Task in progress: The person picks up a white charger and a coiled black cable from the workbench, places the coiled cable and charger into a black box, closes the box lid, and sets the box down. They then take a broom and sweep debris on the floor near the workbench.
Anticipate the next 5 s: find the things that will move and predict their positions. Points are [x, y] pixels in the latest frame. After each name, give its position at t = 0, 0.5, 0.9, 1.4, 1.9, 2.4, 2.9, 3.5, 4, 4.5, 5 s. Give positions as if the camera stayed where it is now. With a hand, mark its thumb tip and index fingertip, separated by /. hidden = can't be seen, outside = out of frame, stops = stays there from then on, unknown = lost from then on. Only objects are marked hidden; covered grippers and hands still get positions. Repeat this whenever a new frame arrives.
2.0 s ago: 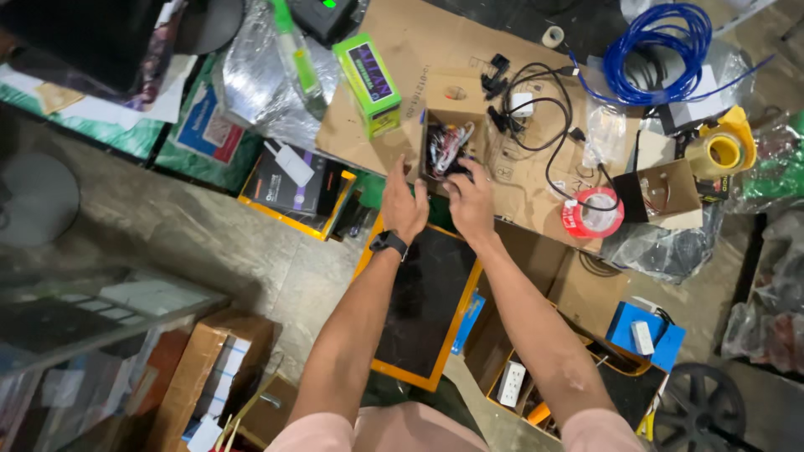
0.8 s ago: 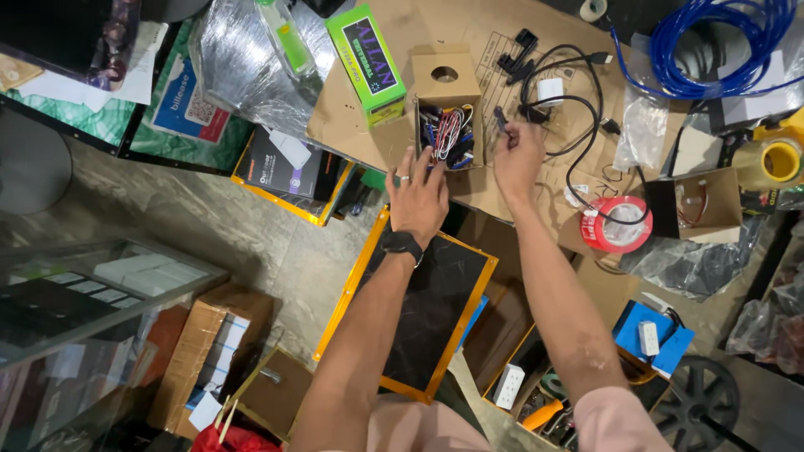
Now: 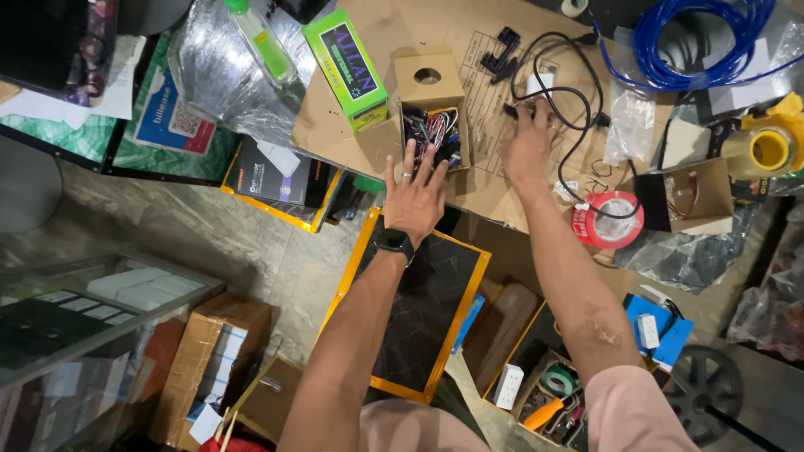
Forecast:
white charger: [540, 85] [540, 85] [540, 85] [540, 85] [540, 85] [550, 103] [518, 128] [509, 145] stops
bunch of black plastic brackets: [501, 55] [501, 55] [501, 55] [501, 55] [501, 55] [501, 55] [501, 55] [501, 55] [505, 47] [491, 73] [447, 134]
small black plastic part: [515, 112] [473, 130] hidden hidden hidden hidden hidden hidden hidden hidden hidden
left hand: [441, 189]/[445, 162] [440, 178]/[435, 160] [439, 184]/[434, 168] [440, 182]/[435, 167] [441, 181]/[433, 160] [442, 182]/[435, 162] [439, 183]/[435, 163] [439, 200]/[434, 164] [444, 180]/[438, 159] [430, 189]/[423, 156] [430, 183]/[409, 140]
right hand: [512, 135]/[519, 106] [475, 138]/[476, 134] [522, 122]/[521, 98] [521, 116]/[524, 101] [487, 135]/[490, 129] [545, 108]/[548, 97] [527, 131]/[536, 112] [501, 152]/[514, 129] [485, 89]/[488, 47] [493, 96]/[480, 80] [455, 150]/[450, 122]

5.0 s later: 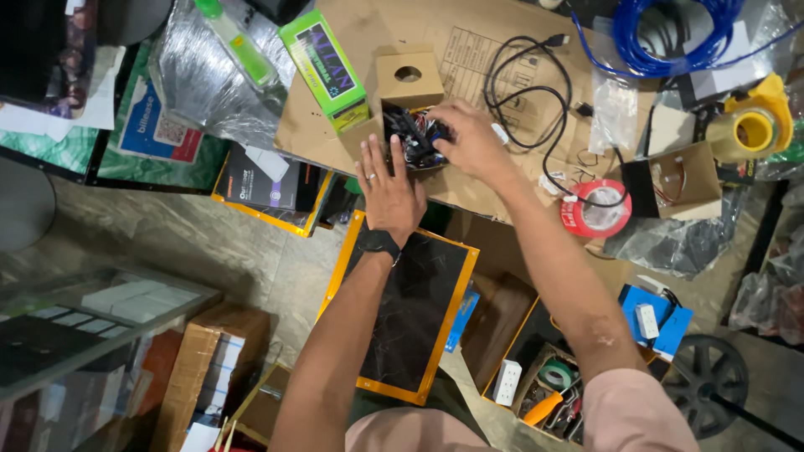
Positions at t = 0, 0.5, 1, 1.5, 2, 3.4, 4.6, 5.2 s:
black cable: [540, 103] [540, 103] [531, 113] [582, 76] [669, 95] outside [719, 225] [797, 196]
red tape roll: [595, 208] [595, 208] [595, 208] [595, 208] [595, 208] [625, 225] hidden [640, 242]
bunch of black plastic brackets: [430, 129] [409, 137] [409, 137] [409, 137] [409, 137] hidden hidden hidden
left hand: [415, 180]/[391, 137] [414, 187]/[391, 146] [414, 186]/[400, 156] [412, 193]/[403, 161] [412, 195]/[409, 165] [617, 207]/[630, 192] [608, 211]/[610, 200] [617, 215]/[607, 169]
right hand: [437, 145]/[431, 117] [532, 128]/[556, 98] [514, 152]/[531, 125] [590, 90]/[593, 81] [695, 98]/[701, 79] outside [612, 195]/[608, 196] [693, 163]/[686, 163]

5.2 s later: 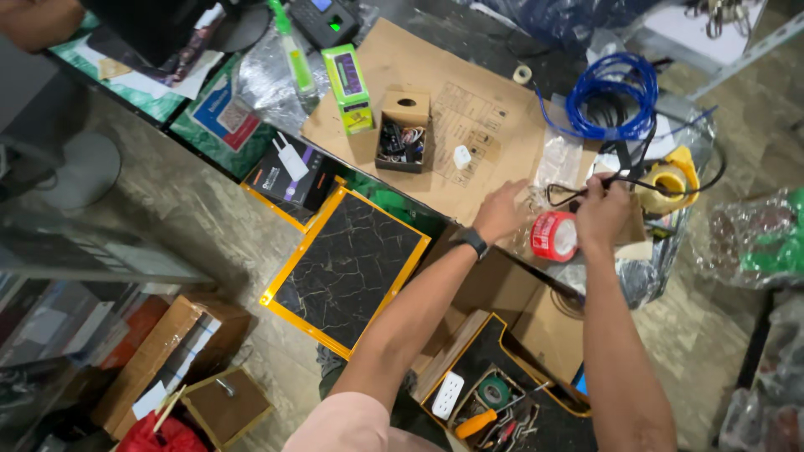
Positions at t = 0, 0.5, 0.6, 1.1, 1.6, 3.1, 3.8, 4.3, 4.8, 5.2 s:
black cable: [634, 176] [633, 182] [639, 184] [671, 155] [517, 166] [34, 276] [19, 297] [59, 301] [27, 292] [52, 273]
left hand: [537, 211]/[531, 173] [552, 235]/[553, 199] [560, 237]/[550, 201] [548, 196]/[518, 164] [424, 191]/[434, 191] outside outside/[28, 290] outside outside outside
right hand: [592, 175]/[589, 177] [605, 169]/[597, 170] [609, 171]/[600, 173] [656, 147]/[642, 153] [563, 134]/[542, 146] [108, 272]/[122, 250] [28, 309]/[35, 302] [129, 293]/[148, 295] [115, 311]/[115, 306] [115, 256]/[116, 258]

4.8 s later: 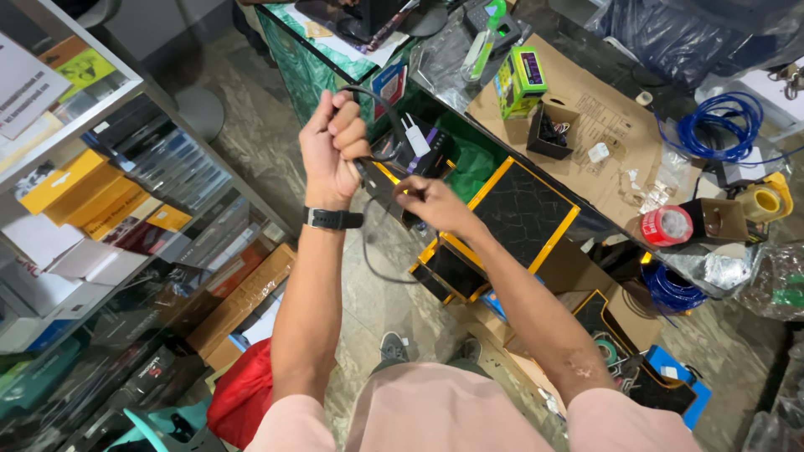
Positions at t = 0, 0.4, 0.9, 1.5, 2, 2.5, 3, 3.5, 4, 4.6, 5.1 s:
black cable: [383, 163] [405, 152] [411, 158] [399, 175] [399, 143] [399, 132] [403, 106] [382, 146] [401, 176] [401, 183] [406, 171]
left hand: [325, 92]/[333, 106] [362, 108]/[367, 136] [416, 126]/[409, 137] [407, 148]/[396, 174] [357, 101]/[354, 128] [353, 93]/[353, 126] [339, 89]/[363, 120] [365, 95]/[390, 106] [397, 122]/[399, 141] [405, 143]/[397, 183] [387, 132]/[380, 169]
right hand: [404, 199]/[399, 197] [418, 157]/[415, 158] [401, 185]/[397, 186] [414, 162]/[423, 152] [403, 214]/[393, 170] [402, 177]/[391, 167] [420, 158]/[405, 164] [394, 227]/[398, 225] [407, 191]/[409, 181] [410, 166]/[418, 152] [436, 162]/[421, 144]

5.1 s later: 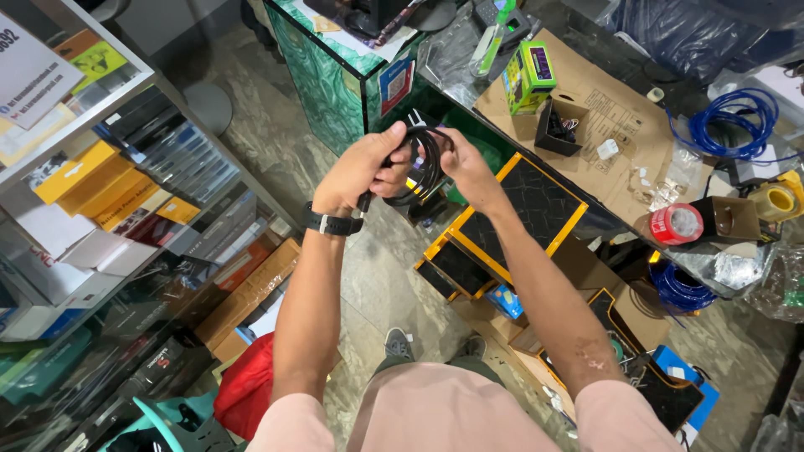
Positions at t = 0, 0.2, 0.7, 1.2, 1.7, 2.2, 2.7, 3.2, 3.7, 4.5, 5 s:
black cable: [415, 163] [416, 155] [406, 158] [406, 180] [421, 201] [421, 191] [422, 181] [426, 182] [445, 180] [461, 182] [454, 180]
left hand: [395, 123]/[389, 161] [395, 112]/[391, 151] [406, 107]/[401, 143] [426, 128]/[421, 159] [408, 136]/[420, 202] [425, 136]/[411, 178] [418, 125]/[407, 166] [409, 124]/[413, 162] [415, 157]/[442, 161] [441, 194]/[450, 186] [446, 182]/[423, 183]
right hand: [444, 155]/[429, 137] [434, 160]/[423, 136] [406, 204]/[402, 205] [409, 202]/[412, 189] [433, 156]/[429, 149] [431, 177]/[424, 158] [469, 160]/[447, 144] [464, 168]/[441, 141] [505, 124]/[473, 135] [480, 146]/[466, 151] [458, 165]/[456, 149]

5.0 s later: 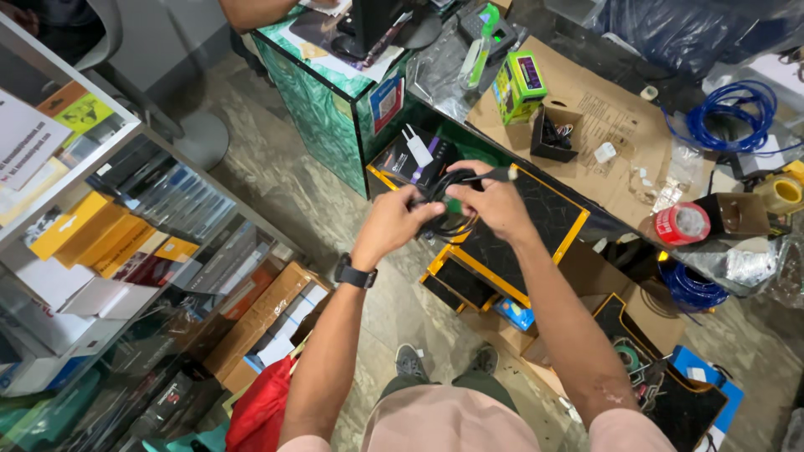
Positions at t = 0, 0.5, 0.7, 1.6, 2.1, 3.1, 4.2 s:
black cable: [448, 205] [451, 207] [466, 213] [465, 218] [453, 207] [467, 210] [460, 214]
left hand: [440, 208]/[417, 209] [414, 191]/[422, 198] [424, 222]/[441, 206] [457, 233]/[463, 212] [444, 214]/[448, 195] [444, 188]/[453, 187] [451, 188]/[452, 197]
right hand: [451, 189]/[448, 173] [470, 179]/[462, 176] [487, 189]/[477, 191] [472, 189]/[460, 185] [488, 177]/[466, 177] [528, 167]/[499, 173] [527, 174]/[492, 188]

